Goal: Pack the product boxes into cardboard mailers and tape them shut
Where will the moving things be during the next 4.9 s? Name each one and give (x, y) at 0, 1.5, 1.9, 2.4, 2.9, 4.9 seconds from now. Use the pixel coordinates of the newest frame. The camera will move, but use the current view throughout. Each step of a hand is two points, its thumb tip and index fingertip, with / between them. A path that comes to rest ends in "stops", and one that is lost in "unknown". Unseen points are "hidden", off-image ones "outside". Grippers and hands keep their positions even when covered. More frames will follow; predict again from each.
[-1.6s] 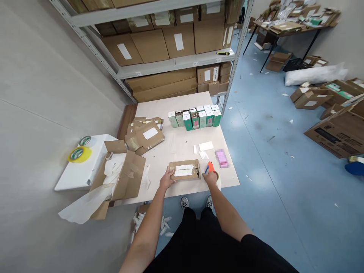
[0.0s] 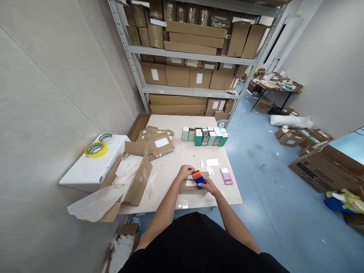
small cardboard mailer box: (192, 184) (194, 183) (196, 182) (197, 182) (197, 181) (171, 181)
orange and blue tape dispenser: (198, 178) (203, 176) (204, 176) (206, 179) (217, 178) (172, 175)
left hand: (195, 170)/(196, 170) (181, 181)/(180, 181) (190, 191)/(189, 171) (188, 193)/(189, 173) (188, 193)/(189, 175) (166, 172)/(169, 171)
right hand: (198, 184)/(198, 181) (204, 176)/(209, 176) (204, 175)/(209, 176) (208, 179)/(212, 179) (217, 178)/(222, 178) (174, 174)/(180, 173)

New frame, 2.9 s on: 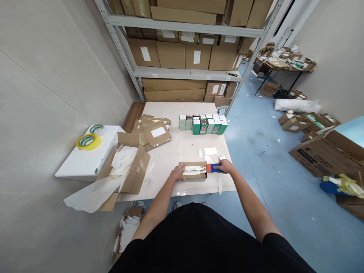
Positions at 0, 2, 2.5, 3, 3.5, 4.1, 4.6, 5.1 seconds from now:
small cardboard mailer box: (194, 171) (167, 171) (191, 172) (193, 169) (191, 168) (175, 167) (182, 169) (190, 169)
orange and blue tape dispenser: (214, 168) (169, 166) (193, 167) (206, 167) (213, 171) (178, 163) (178, 166) (205, 168)
left hand: (185, 182)/(186, 164) (161, 163)/(165, 162) (184, 163)/(185, 161) (188, 162)/(189, 163) (185, 162)/(186, 162) (162, 159)/(161, 159) (172, 163)/(171, 162) (179, 165)/(178, 165)
right hand: (213, 167)/(219, 167) (169, 165)/(176, 164) (192, 165)/(198, 163) (206, 166)/(212, 168) (213, 170)/(218, 172) (179, 161)/(184, 163) (178, 166)/(184, 164) (204, 168)/(209, 167)

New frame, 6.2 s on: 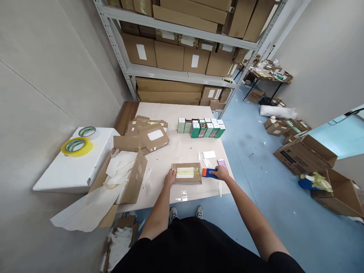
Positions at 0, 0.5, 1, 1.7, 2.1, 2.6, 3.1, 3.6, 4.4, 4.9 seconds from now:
small cardboard mailer box: (187, 174) (174, 173) (176, 174) (187, 169) (185, 169) (184, 170) (185, 170) (187, 170) (187, 161) (185, 162)
orange and blue tape dispenser: (209, 173) (179, 171) (172, 171) (210, 168) (213, 170) (212, 173) (213, 177) stops
left hand: (174, 170)/(174, 170) (159, 166)/(160, 165) (164, 168)/(165, 166) (178, 165)/(178, 165) (178, 165)/(178, 165) (177, 165)/(177, 165) (177, 165)/(178, 166) (178, 165)/(173, 159) (188, 157)/(186, 151) (207, 156)/(206, 153)
right hand: (210, 172)/(214, 173) (180, 170)/(185, 170) (171, 170)/(178, 166) (210, 169)/(215, 169) (209, 172)/(212, 171) (217, 181)/(214, 177) (196, 171)/(196, 169) (199, 160)/(194, 165) (212, 155)/(211, 151) (214, 156)/(213, 153)

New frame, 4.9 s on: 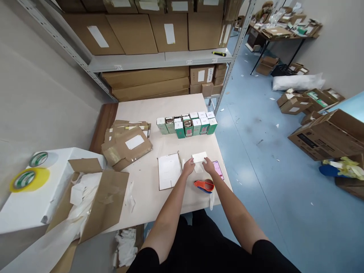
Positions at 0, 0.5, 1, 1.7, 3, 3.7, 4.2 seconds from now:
white shipping label: (199, 157) (198, 156) (198, 155) (207, 153) (178, 155) (172, 154) (177, 168)
left hand: (195, 164)/(194, 158) (196, 157)/(192, 155) (192, 156)/(192, 159) (203, 159)/(204, 155) (180, 165)/(178, 162) (178, 165)/(175, 161) (184, 168)/(180, 163)
right hand: (203, 162)/(203, 157) (202, 166)/(200, 159) (203, 158)/(203, 156) (214, 154)/(212, 153) (191, 160)/(191, 156) (187, 168)/(187, 168) (187, 168)/(187, 168)

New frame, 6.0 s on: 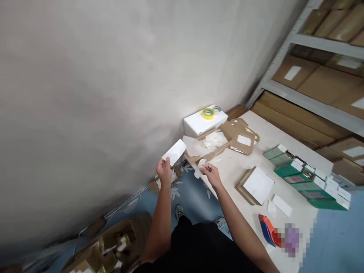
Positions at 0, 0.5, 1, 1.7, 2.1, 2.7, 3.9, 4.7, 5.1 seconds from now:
white shipping label: (174, 152) (133, 178) (127, 184) (215, 161) (265, 170) (271, 175) (263, 178) (261, 177) (260, 178)
left hand: (169, 157)/(169, 157) (128, 182)/(132, 183) (127, 184)/(132, 186) (209, 169)/(208, 161) (254, 182)/(250, 166) (265, 178)/(260, 176) (258, 178)/(257, 178) (257, 178)/(256, 175) (259, 185)/(261, 177)

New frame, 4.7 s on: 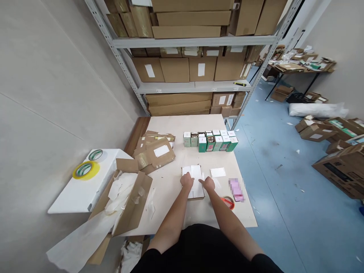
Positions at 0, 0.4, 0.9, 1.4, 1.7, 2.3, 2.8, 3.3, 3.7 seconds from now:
small cardboard mailer box: (193, 183) (193, 182) (178, 184) (172, 187) (173, 183) (156, 208) outside outside hidden
white shipping label: (196, 174) (195, 175) (172, 178) hidden hidden hidden hidden hidden hidden
left hand: (193, 178)/(191, 176) (198, 182)/(196, 173) (177, 182)/(175, 177) (171, 196)/(166, 186) (172, 194)/(164, 183) (164, 234)/(147, 221) outside outside unknown
right hand: (200, 180)/(204, 181) (201, 185)/(200, 184) (183, 185)/(183, 182) (179, 194)/(183, 186) (182, 191)/(184, 180) (179, 211)/(173, 195) outside outside unknown

